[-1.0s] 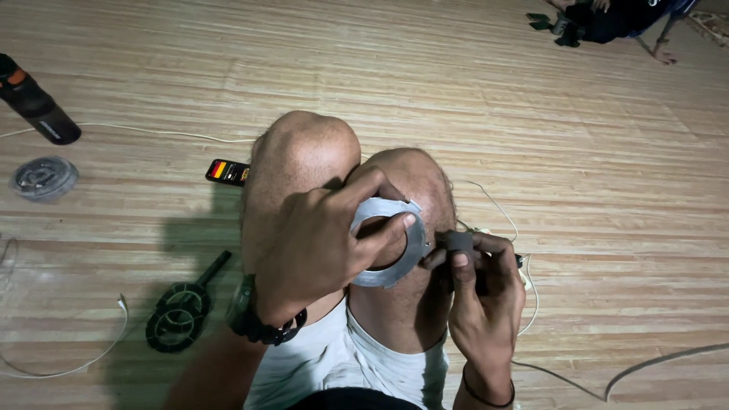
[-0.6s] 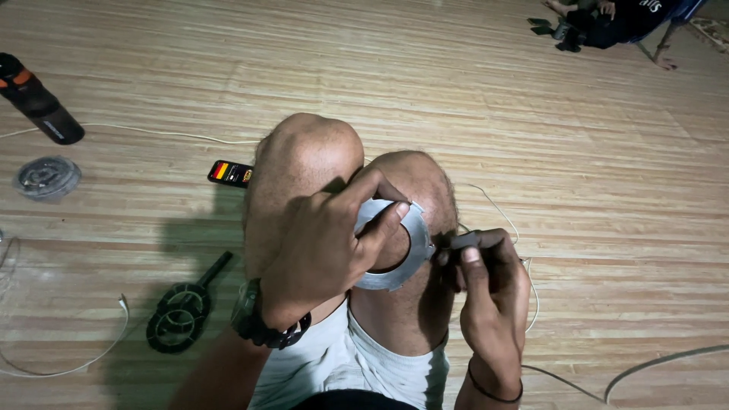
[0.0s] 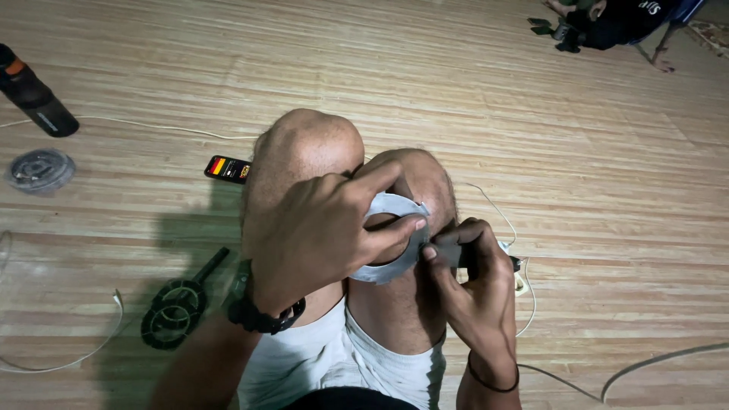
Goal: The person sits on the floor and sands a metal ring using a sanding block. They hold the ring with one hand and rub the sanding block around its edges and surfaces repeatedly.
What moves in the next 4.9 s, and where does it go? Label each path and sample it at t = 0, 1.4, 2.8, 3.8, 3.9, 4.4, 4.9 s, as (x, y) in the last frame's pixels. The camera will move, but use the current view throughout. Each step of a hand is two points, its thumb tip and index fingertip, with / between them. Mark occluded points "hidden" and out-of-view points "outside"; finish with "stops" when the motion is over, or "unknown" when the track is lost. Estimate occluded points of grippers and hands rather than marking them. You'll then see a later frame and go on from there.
dark gray sanding block: (449, 253) (450, 249) (443, 240) (446, 242) (439, 230) (446, 249) (440, 235)
left hand: (415, 222)/(388, 201) (413, 217)/(390, 191) (401, 207)/(388, 194) (401, 208)/(382, 204) (405, 209)/(385, 202) stops
right hand: (426, 254)/(440, 249) (427, 239)/(443, 254) (422, 231)/(440, 242) (426, 231)/(444, 249) (418, 216)/(437, 228) (425, 238)/(442, 255) (418, 220)/(438, 238)

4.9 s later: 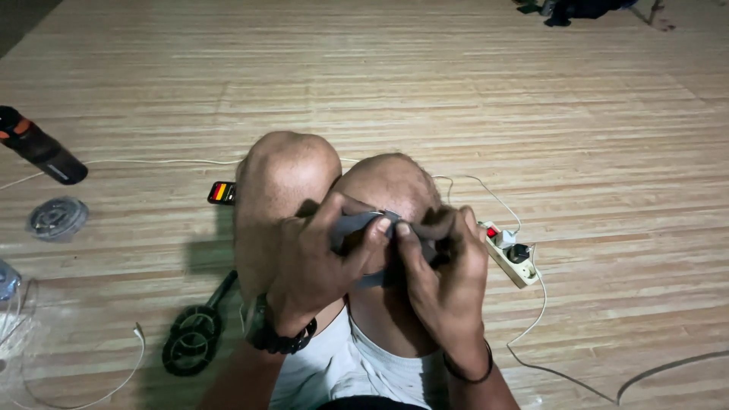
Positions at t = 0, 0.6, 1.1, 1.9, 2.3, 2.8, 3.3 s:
silver metal ring: (369, 247) (369, 247) (367, 247) (359, 244) (361, 255) (379, 266) (379, 260)
dark gray sanding block: (423, 243) (429, 258) (424, 243) (458, 265) (430, 242) (442, 217) (440, 220)
left hand: (386, 227)/(364, 221) (382, 228)/(363, 223) (384, 229)/(365, 220) (359, 215)/(347, 216) (335, 220)/(343, 220) (322, 256)/(365, 229) (345, 265)/(360, 282)
right hand: (400, 230)/(421, 246) (409, 246)/(431, 266) (399, 230)/(422, 246) (455, 260)/(468, 257) (411, 255)/(419, 225) (423, 231)/(426, 249) (427, 230)/(430, 254)

